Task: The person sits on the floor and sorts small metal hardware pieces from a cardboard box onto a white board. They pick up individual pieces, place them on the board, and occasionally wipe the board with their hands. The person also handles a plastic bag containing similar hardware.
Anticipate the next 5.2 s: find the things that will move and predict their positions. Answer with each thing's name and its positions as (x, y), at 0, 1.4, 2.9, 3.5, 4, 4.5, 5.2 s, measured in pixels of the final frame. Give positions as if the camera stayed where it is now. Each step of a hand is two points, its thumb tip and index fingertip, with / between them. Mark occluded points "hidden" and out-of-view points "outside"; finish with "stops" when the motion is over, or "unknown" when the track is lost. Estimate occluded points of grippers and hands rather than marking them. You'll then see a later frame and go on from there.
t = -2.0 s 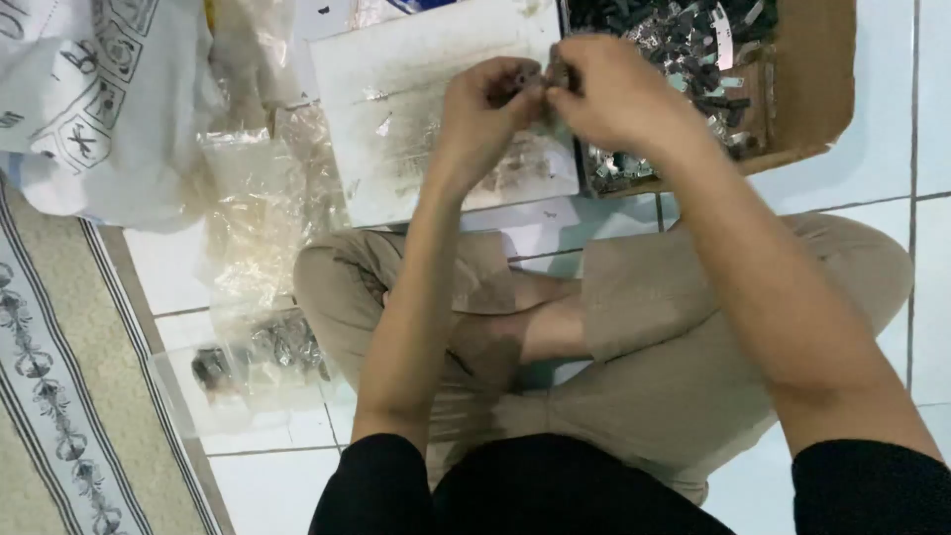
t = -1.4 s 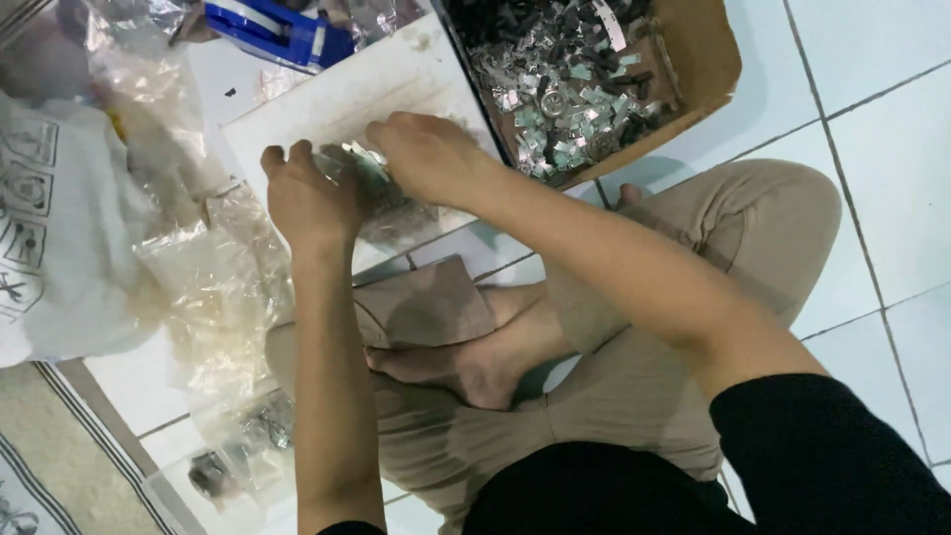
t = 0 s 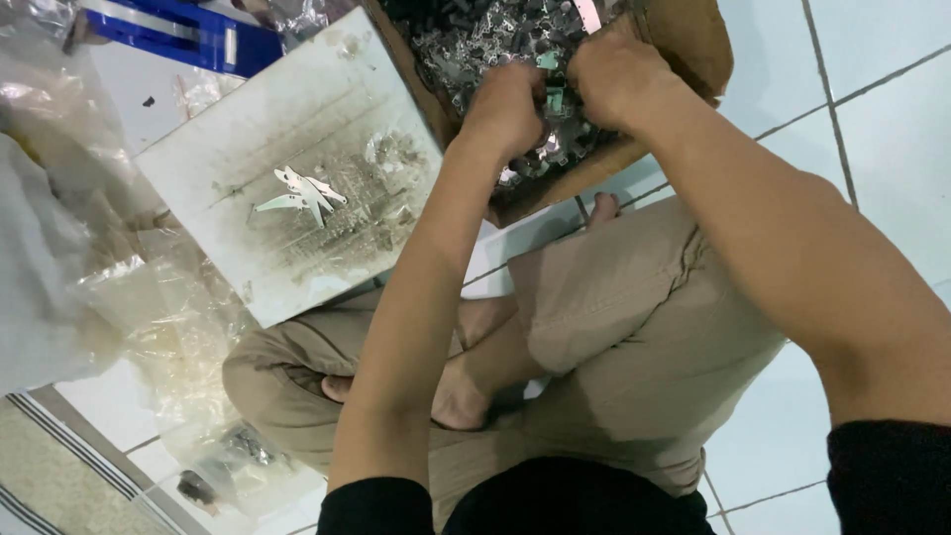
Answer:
second bunch of flat metal blades: hidden (588, 13) (593, 33) (588, 41) (545, 58) (566, 17) (571, 25)
left hand: (524, 127)/(542, 103) (491, 125)/(512, 122) (496, 110)/(519, 79) (522, 115)/(539, 104) (545, 88)/outside (473, 111)/(495, 104) (477, 108)/(502, 109)
right hand: (606, 96)/(591, 98) (585, 103)/(589, 58) (595, 37)/(616, 38) (590, 52)/(602, 52) (557, 66)/(548, 48) (577, 28)/(581, 22) (579, 32)/(592, 30)

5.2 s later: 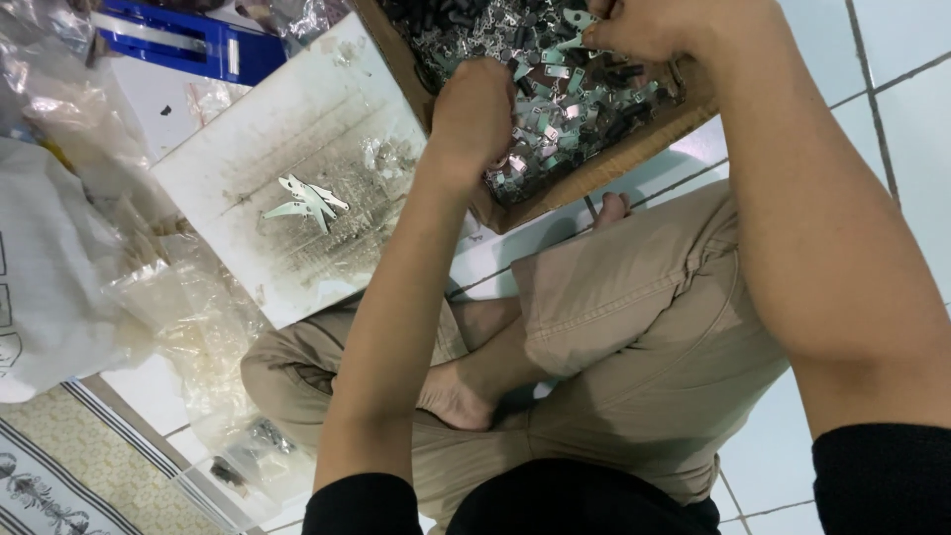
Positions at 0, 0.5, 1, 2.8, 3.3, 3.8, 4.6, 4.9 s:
second bunch of flat metal blades: (578, 24) (570, 42) (572, 36) hidden hidden hidden outside outside
left hand: (482, 114)/(507, 113) (485, 106)/(515, 88) (501, 95)/(518, 101) (425, 44)/(439, 24) (539, 49)/outside (518, 92)/(551, 31) (494, 61)/(505, 42) (482, 54)/outside
right hand: (586, 31)/(600, 28) (578, 59)/(590, 43) (578, 53)/(588, 31) unknown

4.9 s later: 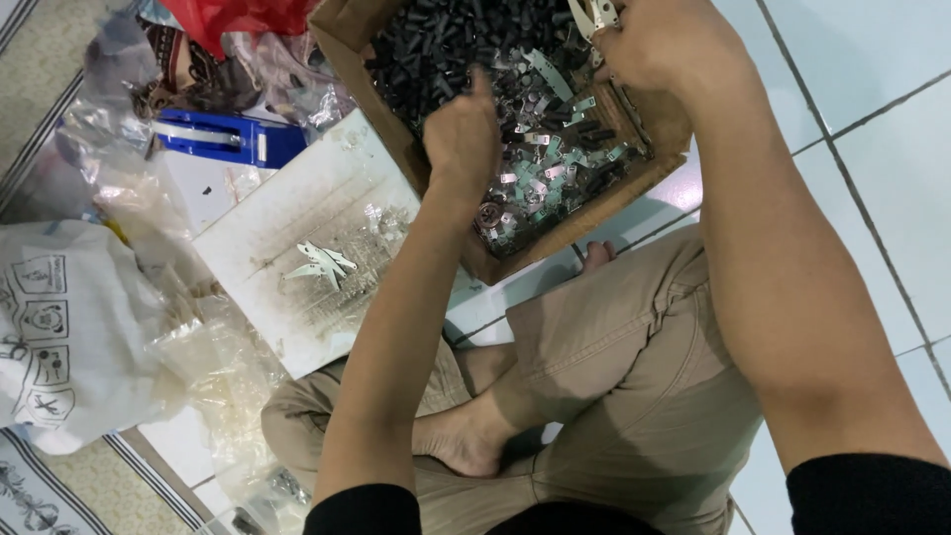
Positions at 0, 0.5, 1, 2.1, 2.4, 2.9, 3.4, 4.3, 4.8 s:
second bunch of flat metal blades: (597, 16) (592, 26) (591, 22) (588, 26) (588, 27) (568, 46) (571, 43) (577, 49) (579, 37)
left hand: (469, 127)/(482, 65) (474, 84)/(472, 37) (465, 95)/(496, 22) (478, 113)/(493, 112) (496, 118)/(506, 92) (488, 136)/(490, 131) (476, 89)/(513, 73) (471, 115)/(479, 108) (494, 104)/(500, 112)
right hand: (604, 36)/(625, 34) (600, 43)/(619, 19) (599, 42)/(620, 8) (598, 40)/outside (599, 42)/outside (583, 65)/(587, 37) (584, 63)/(601, 59) (584, 62)/(594, 49) (589, 56)/(609, 53)

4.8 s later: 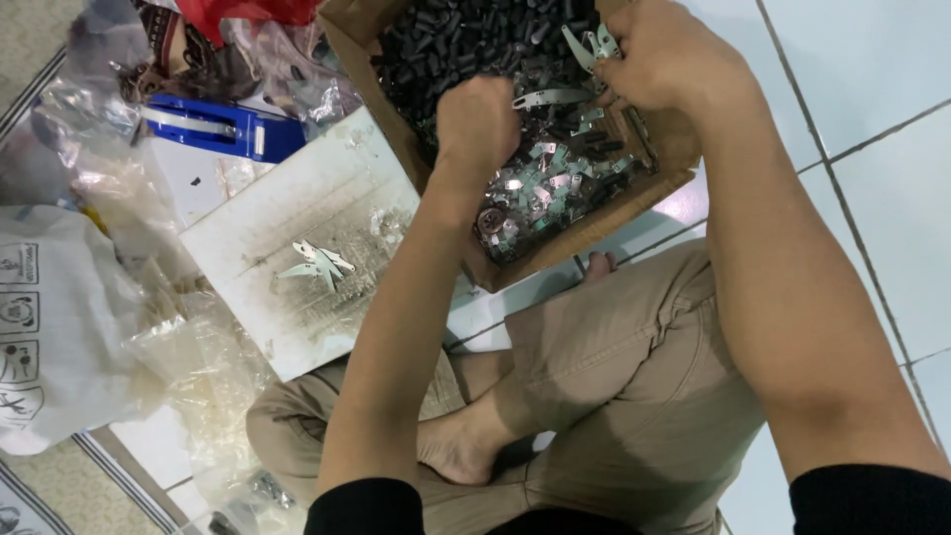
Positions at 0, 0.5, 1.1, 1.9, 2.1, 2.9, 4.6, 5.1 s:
second bunch of flat metal blades: (593, 46) (606, 21) (627, 14) (643, 0) (635, 0) (572, 25) (328, 229) (328, 229)
long curved metal blade: (550, 98) (573, 94) (559, 88) stops
left hand: (501, 107)/(506, 116) (509, 116)/(541, 114) (501, 102)/(525, 36) (547, 98)/(593, 42) (513, 114)/(516, 91) (459, 109)/(494, 105) (505, 171)/(493, 156) (476, 157)/(507, 163)
right hand: (603, 66)/(622, 64) (607, 43)/(606, 31) (626, 16)/(647, 38) outside outside (569, 22)/outside (575, 88)/(568, 94) (595, 137)/(586, 125)

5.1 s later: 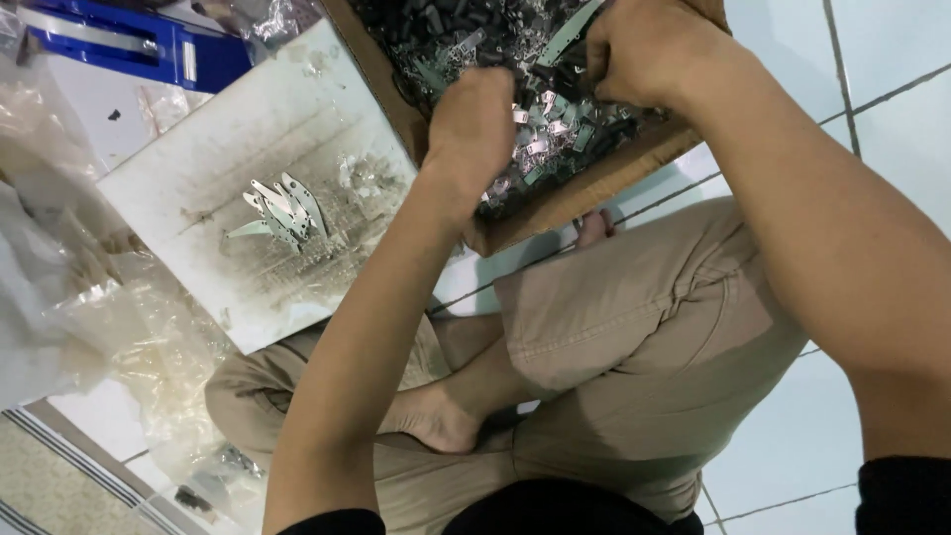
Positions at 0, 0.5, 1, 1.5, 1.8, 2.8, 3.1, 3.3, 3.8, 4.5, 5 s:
small bunch of metal levers: hidden hidden hidden hidden hidden hidden (517, 105) (534, 103) (548, 86) (562, 68) hidden
left hand: (467, 116)/(503, 124) (459, 106)/(483, 101) (452, 106)/(471, 102) (454, 102)/(467, 72) (453, 76)/(472, 71) (454, 61)/(472, 75) (462, 109)/(474, 95) (467, 122)/(480, 101) (495, 151)/(515, 156) (495, 127)/(512, 98) (506, 163)/(480, 110)
right hand: (604, 96)/(594, 80) (556, 127)/(527, 72) (509, 183)/(518, 111) (554, 117)/(538, 93) (520, 160)/(461, 166) (528, 180)/(555, 166) (526, 118)/(520, 107) (553, 109)/(544, 107) (554, 97)/(550, 89) (574, 83)/(566, 63) (537, 78)/(525, 67)

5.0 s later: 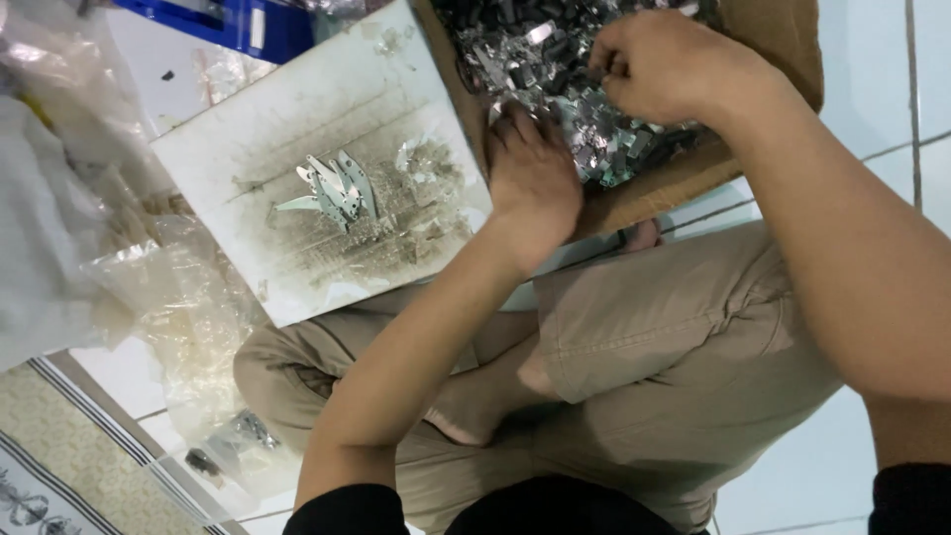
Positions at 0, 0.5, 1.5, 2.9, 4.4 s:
small bunch of metal levers: hidden hidden (538, 38) (337, 203) (337, 203)
left hand: (562, 169)/(542, 112) (504, 66)/(502, 72) (529, 31)/(523, 53) (432, 195)/(441, 177) (558, 167)/(567, 159)
right hand: (611, 87)/(597, 74) (617, 77)/(606, 64) (545, 55)/(537, 35) unknown

